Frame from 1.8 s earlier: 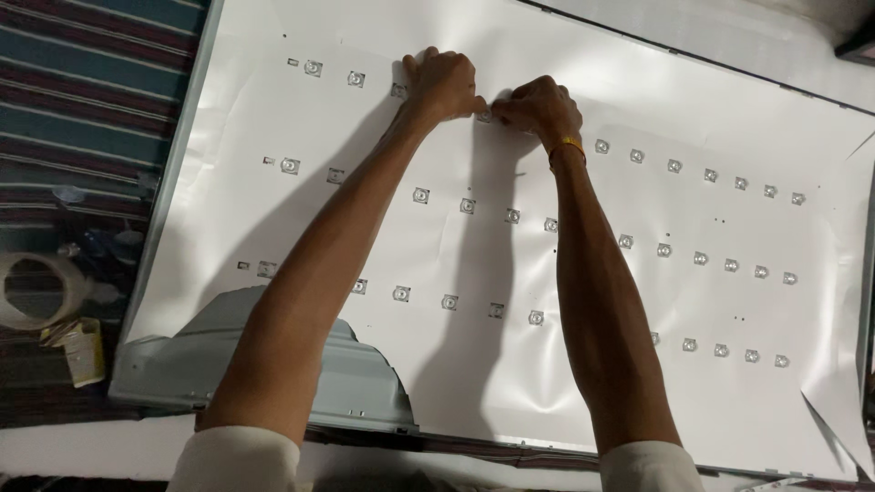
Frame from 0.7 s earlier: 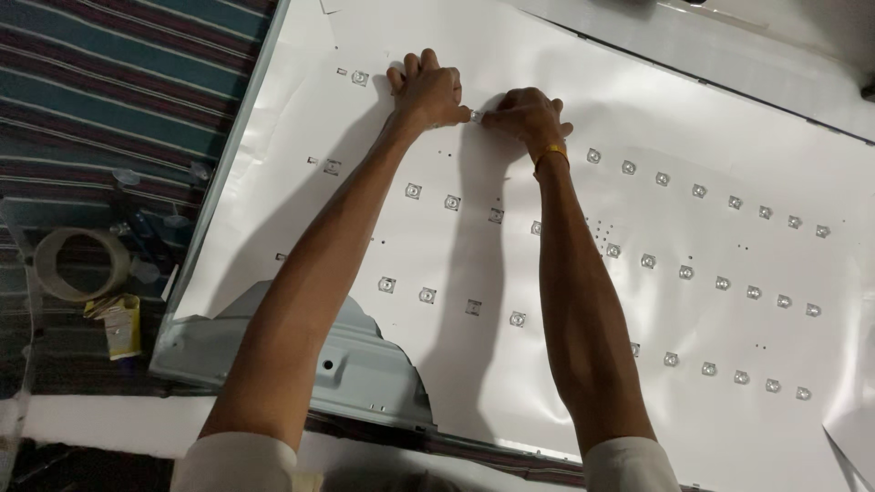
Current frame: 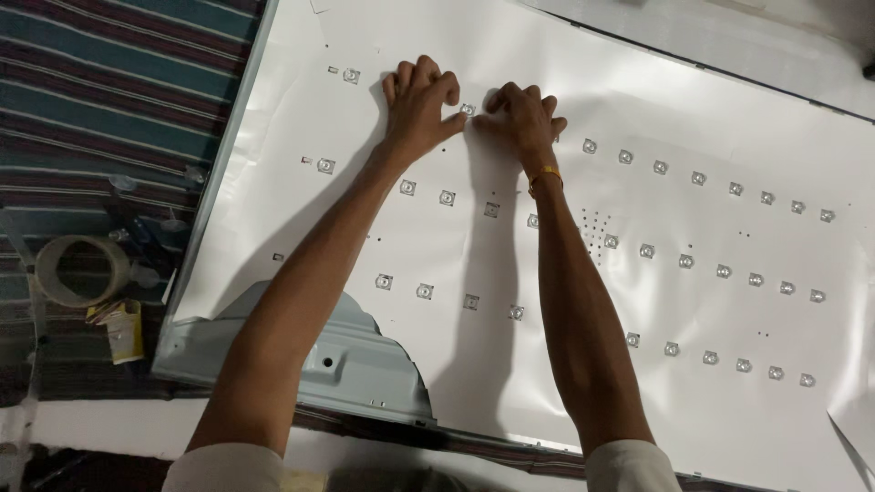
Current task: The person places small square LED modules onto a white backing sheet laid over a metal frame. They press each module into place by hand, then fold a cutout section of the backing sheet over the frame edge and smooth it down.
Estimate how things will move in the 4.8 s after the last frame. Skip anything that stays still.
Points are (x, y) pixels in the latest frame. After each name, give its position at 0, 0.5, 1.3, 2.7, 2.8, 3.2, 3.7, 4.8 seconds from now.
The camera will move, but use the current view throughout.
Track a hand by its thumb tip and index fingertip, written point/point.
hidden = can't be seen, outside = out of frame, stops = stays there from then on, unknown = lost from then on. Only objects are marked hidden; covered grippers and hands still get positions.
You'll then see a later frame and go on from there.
left hand: (467, 117)/(453, 103) (451, 136)/(465, 123) (442, 129)/(459, 121) (433, 90)/(413, 31) (433, 93)/(411, 32) (434, 93)/(417, 34) (434, 104)/(419, 32) (415, 120)/(431, 112)
right hand: (474, 126)/(492, 112) (476, 125)/(492, 114) (492, 124)/(490, 109) (451, 102)/(466, 87) (452, 105)/(466, 90) (445, 108)/(463, 100) stops

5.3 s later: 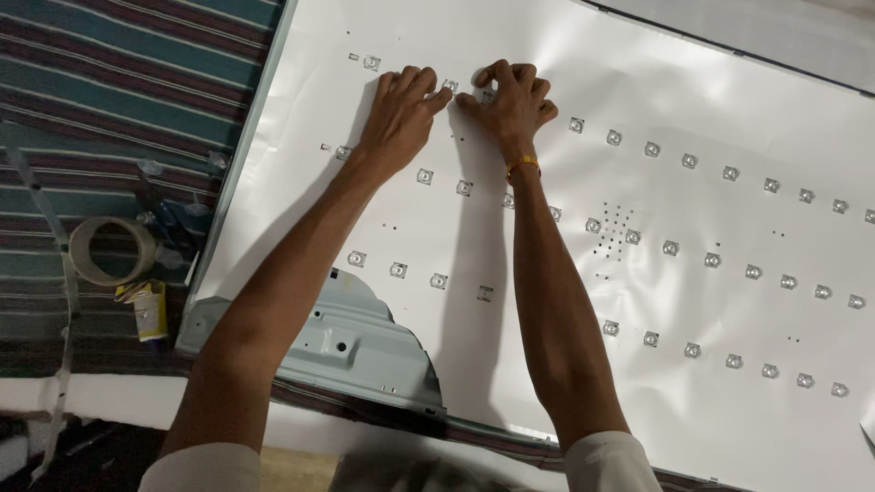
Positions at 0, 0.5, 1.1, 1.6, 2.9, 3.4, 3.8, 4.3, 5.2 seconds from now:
left hand: (421, 111)/(445, 96) (399, 81)/(408, 65) (415, 64)/(402, 35) (414, 83)/(405, 47) (356, 82)/(369, 67) (361, 94)/(378, 68) (354, 94)/(373, 65) (514, 151)/(521, 128) (530, 159)/(555, 133)
right hand: (460, 102)/(479, 84) (463, 101)/(482, 84) (422, 83)/(466, 52) (424, 83)/(466, 53) (432, 102)/(412, 87) (427, 100)/(409, 83) (422, 101)/(405, 81) (595, 178)/(603, 152) (576, 148)/(571, 138)

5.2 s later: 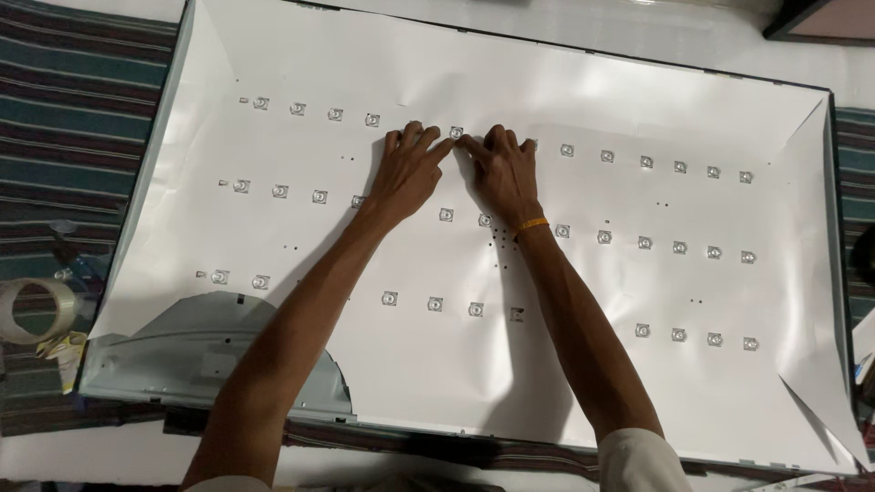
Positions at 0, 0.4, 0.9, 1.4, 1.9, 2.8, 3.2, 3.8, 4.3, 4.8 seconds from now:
left hand: (432, 169)/(449, 141) (429, 165)/(447, 143) (424, 159)/(449, 141) (424, 152)/(452, 137) (423, 158)/(448, 141) (429, 167)/(448, 142) (431, 166)/(447, 141) (431, 162)/(448, 141) (431, 171)/(453, 143) (420, 171)/(451, 144)
right hand: (464, 152)/(458, 144) (477, 159)/(462, 147) (474, 159)/(460, 145) (470, 148)/(462, 140) (435, 183)/(458, 198) (426, 203)/(451, 208) (426, 202)/(453, 203) (467, 159)/(467, 162) (496, 170)/(495, 164) (491, 155)/(493, 148)

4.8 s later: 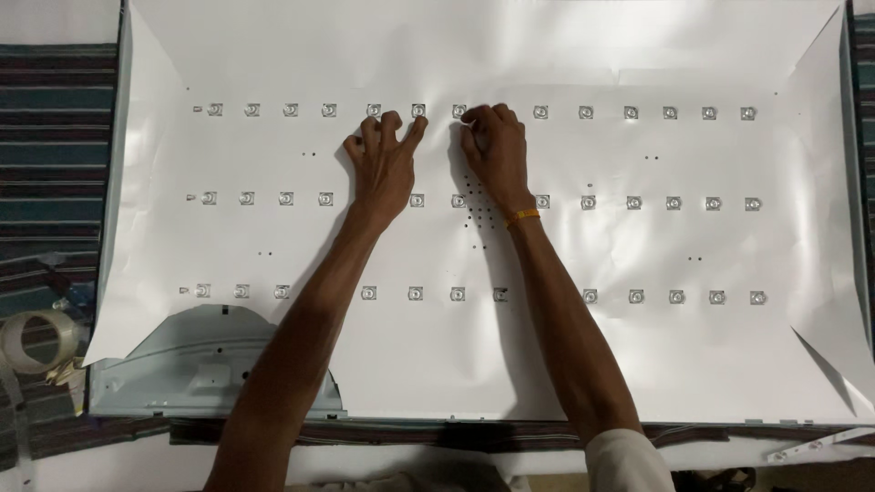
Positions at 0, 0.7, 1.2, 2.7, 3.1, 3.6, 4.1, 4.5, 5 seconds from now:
left hand: (395, 156)/(422, 122) (399, 168)/(422, 123) (400, 164)/(421, 120) (572, 149)/(579, 123) (565, 153)/(572, 126) (586, 156)/(611, 132) (590, 155)/(616, 132) (588, 152)/(614, 127) (583, 153)/(587, 144)
right hand: (464, 128)/(466, 120) (435, 123)/(453, 109) (437, 123)/(457, 108) (590, 166)/(600, 140) (613, 161)/(633, 132) (634, 141)/(635, 132) (639, 139)/(632, 131) stops

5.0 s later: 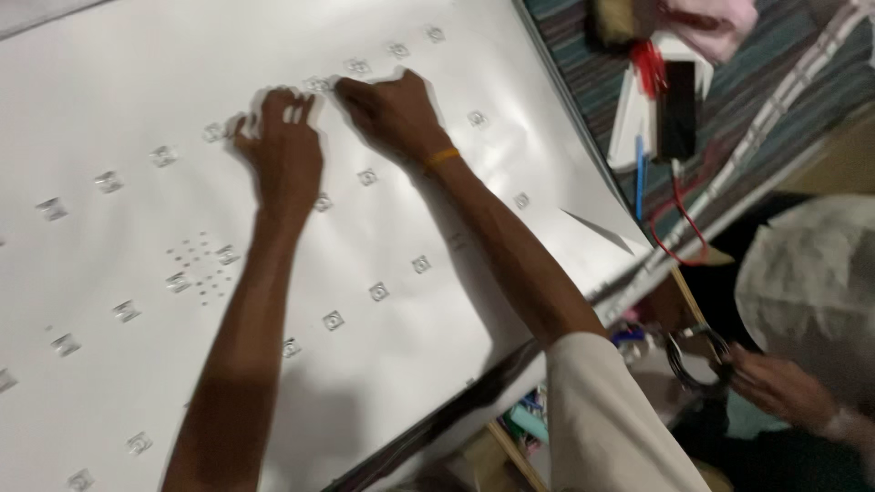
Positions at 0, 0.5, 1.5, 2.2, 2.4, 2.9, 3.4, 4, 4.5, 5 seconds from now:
large white backing sheet with cutouts: (189, 275) (174, 272) (193, 273) (194, 275) (194, 275) (191, 272) (188, 271) (190, 276) (192, 276) (214, 262)
left hand: (313, 134)/(310, 122) (292, 127)/(302, 105) (336, 127)/(322, 95) (358, 106)/(354, 76) (356, 103)/(352, 76) (403, 80)/(394, 55) (389, 83)/(393, 58) (394, 82)/(391, 48) (394, 81)/(391, 48) (404, 99)/(384, 51)
right hand: (336, 92)/(337, 96) (316, 91)/(302, 71) (400, 99)/(393, 73) (384, 88)/(375, 74) (406, 69)/(401, 59) (401, 57)/(401, 54) (393, 47)/(386, 20) (447, 43)/(442, 35) (446, 28)/(436, 24) (434, 17)/(458, 40)

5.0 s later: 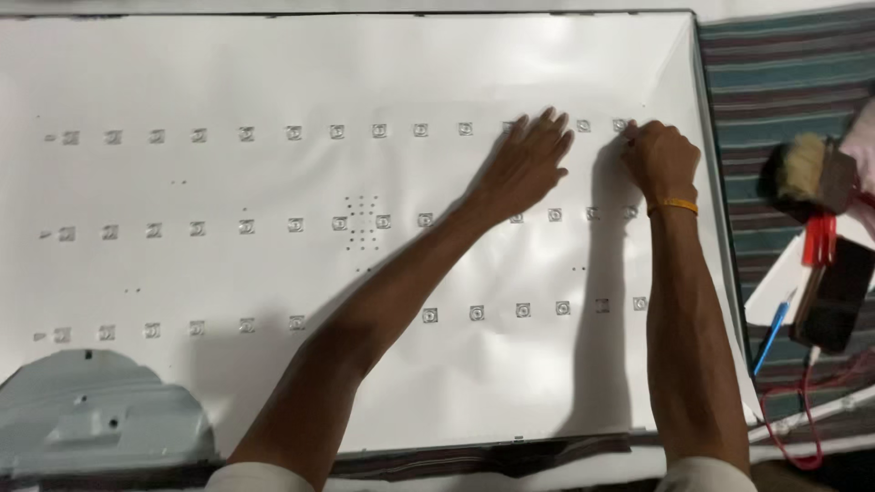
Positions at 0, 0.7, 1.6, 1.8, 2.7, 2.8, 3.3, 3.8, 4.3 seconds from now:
large white backing sheet with cutouts: (351, 223) (350, 217) (350, 217) (346, 217) (351, 214) (346, 217) (342, 219) (334, 220) (334, 220)
left hand: (573, 168)/(577, 126) outside outside outside (14, 367)/(6, 363) outside/(1, 355) outside/(5, 350) outside outside
right hand: (627, 117)/(637, 142) (644, 309)/(640, 293) (400, 387)/(385, 371) (391, 385)/(377, 370) (401, 370)/(397, 353) (402, 367)/(400, 352) (400, 368)/(394, 352) (405, 361)/(402, 349) (403, 357)/(400, 347)

